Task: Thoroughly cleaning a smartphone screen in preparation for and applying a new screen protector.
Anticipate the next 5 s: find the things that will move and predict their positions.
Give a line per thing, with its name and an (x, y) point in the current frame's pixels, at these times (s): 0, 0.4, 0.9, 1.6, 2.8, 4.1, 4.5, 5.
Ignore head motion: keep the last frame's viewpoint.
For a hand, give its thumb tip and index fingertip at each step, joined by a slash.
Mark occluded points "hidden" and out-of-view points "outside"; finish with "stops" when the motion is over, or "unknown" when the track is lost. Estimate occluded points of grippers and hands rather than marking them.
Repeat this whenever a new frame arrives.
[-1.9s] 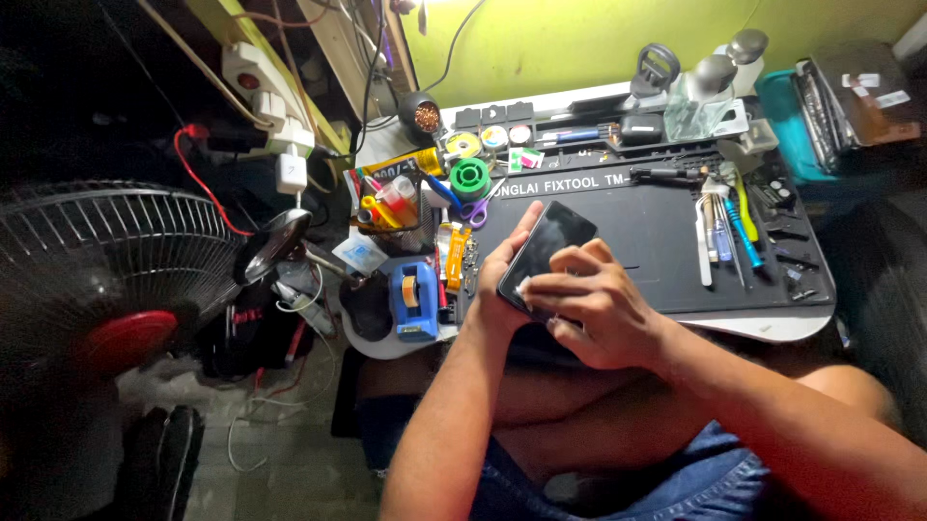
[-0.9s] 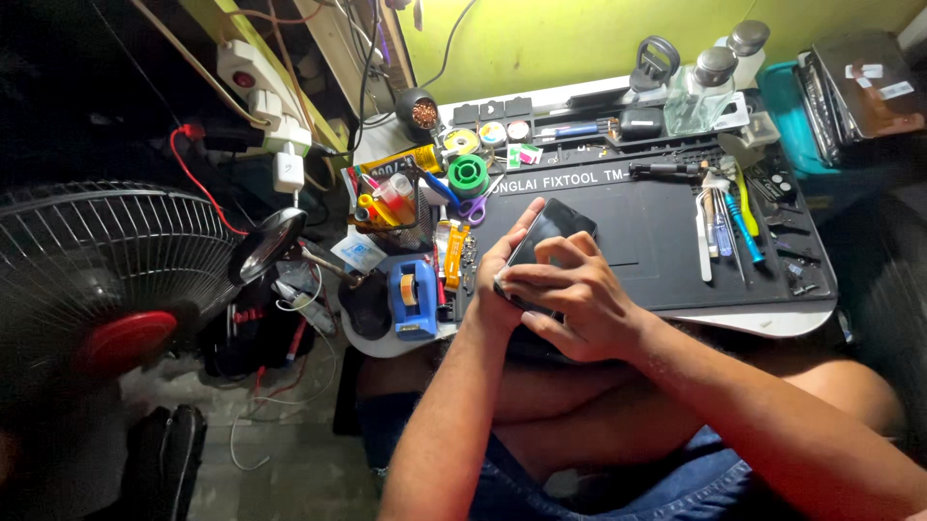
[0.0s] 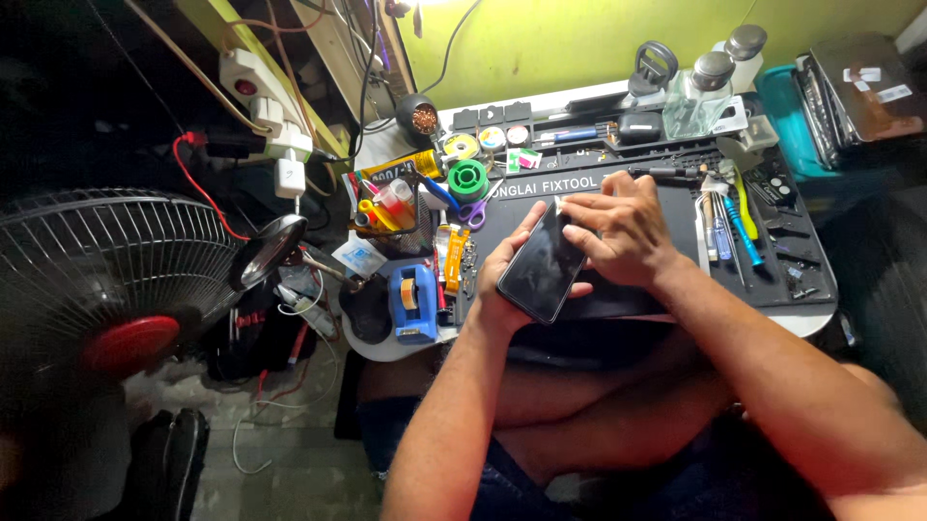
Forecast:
small white cleaning wipe: (559, 205) (545, 222) (553, 206) (553, 286) (559, 206) (553, 211) (566, 215) (524, 250)
right hand: (566, 230)/(558, 208) (557, 264)/(557, 242) (554, 244)/(548, 213) (564, 341)/(552, 302) (550, 239)/(551, 207) (546, 263)/(545, 219) (563, 254)/(562, 217) (523, 311)/(518, 252)

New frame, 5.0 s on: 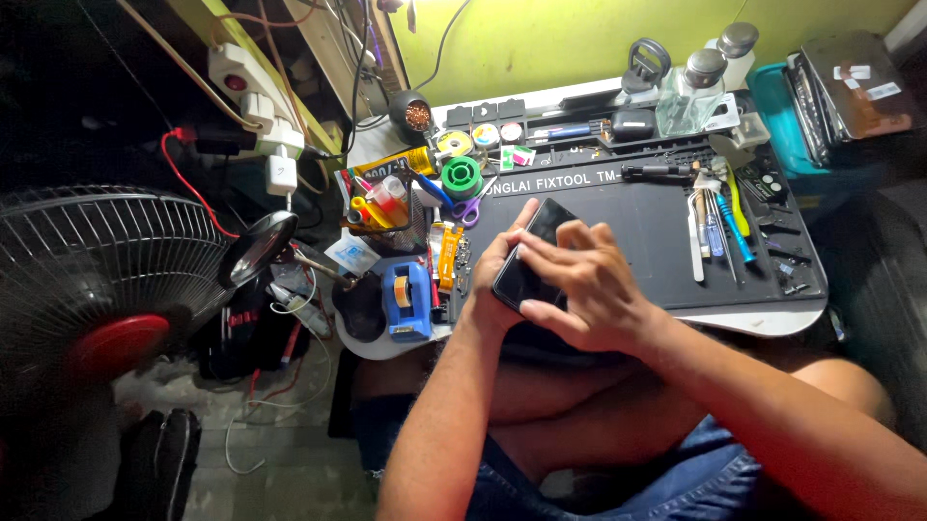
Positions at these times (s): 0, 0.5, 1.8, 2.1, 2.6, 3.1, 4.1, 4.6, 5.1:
small white cleaning wipe: (519, 250) (513, 264) (509, 278) (514, 276) (518, 303) (549, 261) (525, 304) (564, 262) (555, 279)
left hand: (524, 234)/(530, 203) (527, 233)/(534, 204) (536, 241)/(548, 208) (535, 235)/(546, 201) (532, 237)/(541, 203) stops
right hand: (518, 311)/(513, 252) (508, 337)/(506, 272) (512, 347)/(501, 284) (518, 348)/(505, 286) (547, 357)/(519, 316) (558, 300)/(542, 266) (550, 357)/(522, 319) (573, 293)/(562, 271) (559, 322)/(551, 296)

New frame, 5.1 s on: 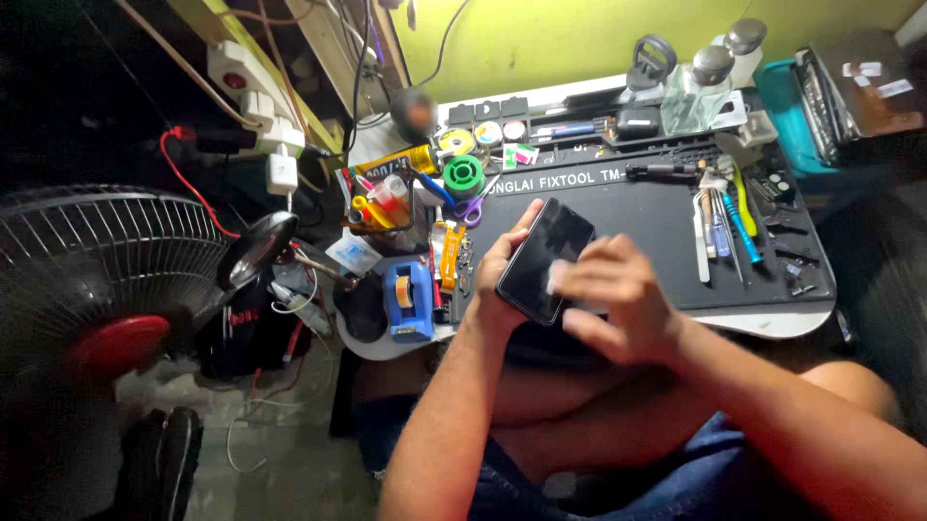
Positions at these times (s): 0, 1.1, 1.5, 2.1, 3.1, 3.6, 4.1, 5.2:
black smartphone: (545, 259) (543, 263) (543, 259) (543, 259) (543, 264) (555, 259) (534, 223) (549, 240)
small white cleaning wipe: (556, 275) (547, 248) (548, 264) (571, 253) hidden hidden (700, 144) (623, 197)
left hand: (528, 234)/(537, 203) (536, 240)/(545, 202) (530, 234)/(539, 200) (527, 232)/(535, 200) (549, 230)/(554, 226) (548, 261)/(558, 194) (513, 227)/(539, 179) (511, 209)/(549, 193)
right hand: (560, 319)/(552, 293) (547, 299)/(538, 259) (548, 314)/(541, 272) (550, 301)/(559, 267) (539, 253)/(533, 223) (585, 205)/(585, 192) (705, 149)/(709, 140) (605, 205)/(598, 202)

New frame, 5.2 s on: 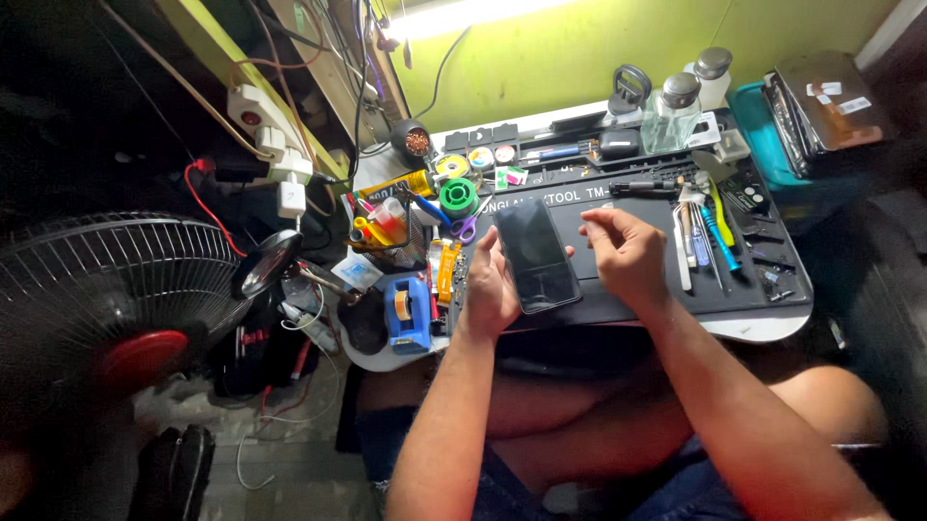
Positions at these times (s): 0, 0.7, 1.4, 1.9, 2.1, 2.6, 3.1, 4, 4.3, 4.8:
black smartphone: (536, 255) (537, 257) (535, 255) (537, 260) (539, 262) (548, 284) (561, 297) (562, 304) stops
left hand: (499, 227)/(535, 212) (492, 226)/(523, 209) (491, 227)/(519, 215) (499, 228)/(531, 212) (501, 230)/(539, 215) (513, 239)/(560, 233) (541, 233)/(570, 246) (559, 244)/(590, 259) (561, 268)/(582, 273) (560, 265)/(582, 263)
right hand: (588, 221)/(582, 219) (571, 233)/(567, 228) (562, 247)/(568, 230) (576, 238)/(581, 216) (585, 231)/(585, 215) (581, 230)/(587, 201) (592, 210)/(589, 226) (588, 223)/(586, 236) (575, 242)/(580, 237) (581, 244)/(579, 237)

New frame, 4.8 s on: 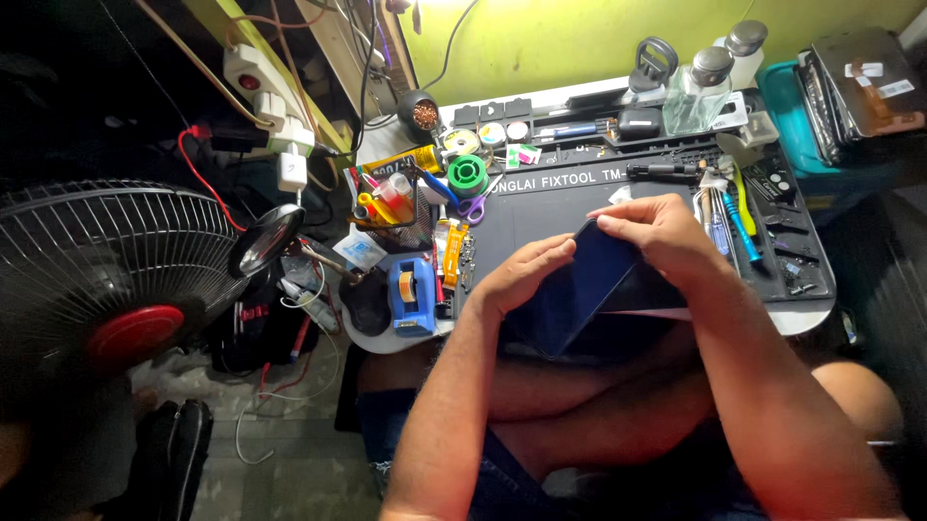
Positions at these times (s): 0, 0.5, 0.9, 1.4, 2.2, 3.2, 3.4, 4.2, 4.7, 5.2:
left hand: (571, 246)/(594, 245) (583, 255)/(605, 255) (579, 252)/(602, 256) (577, 245)/(599, 254) (580, 247)/(602, 255) (583, 246)/(605, 250) (586, 251)/(608, 251) (577, 238)/(600, 257) (585, 250)/(604, 266) (584, 251)/(601, 267)
right hand: (595, 224)/(593, 218) (595, 210)/(607, 234) (595, 229)/(594, 230) (595, 232)/(591, 230) (599, 232)/(598, 237) (598, 229)/(595, 235) (600, 240)/(598, 237) (600, 233)/(596, 224) (587, 233)/(598, 243) (602, 237)/(602, 239)

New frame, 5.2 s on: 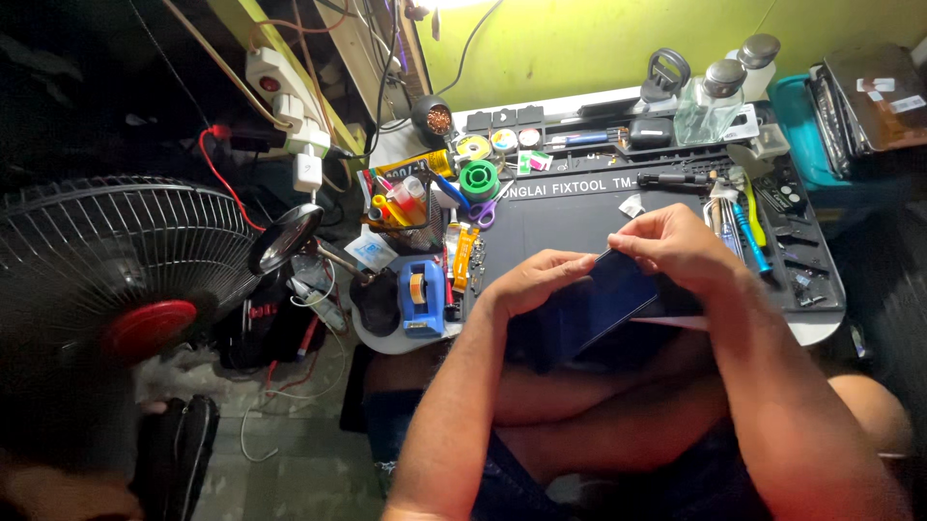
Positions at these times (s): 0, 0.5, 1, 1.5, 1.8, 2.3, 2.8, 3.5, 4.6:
black smartphone: (591, 302) (591, 303) (587, 269) (572, 242) (569, 253) (561, 254) (563, 259) (563, 260) (537, 211)
left hand: (596, 257)/(613, 274) (607, 282)/(625, 267) (580, 235)/(586, 225) (565, 197)/(558, 189) (555, 206)/(548, 185) (547, 205)/(540, 185) (552, 209)/(545, 188) (557, 210)/(553, 191) (552, 196)/(550, 196)
right hand: (614, 244)/(613, 246) (615, 247)/(613, 242) (641, 198)/(634, 185) (584, 210)/(585, 176) (627, 172)/(631, 160) (617, 183)/(628, 172) (607, 183)/(610, 181) (600, 192)/(596, 182) (598, 200)/(597, 188)

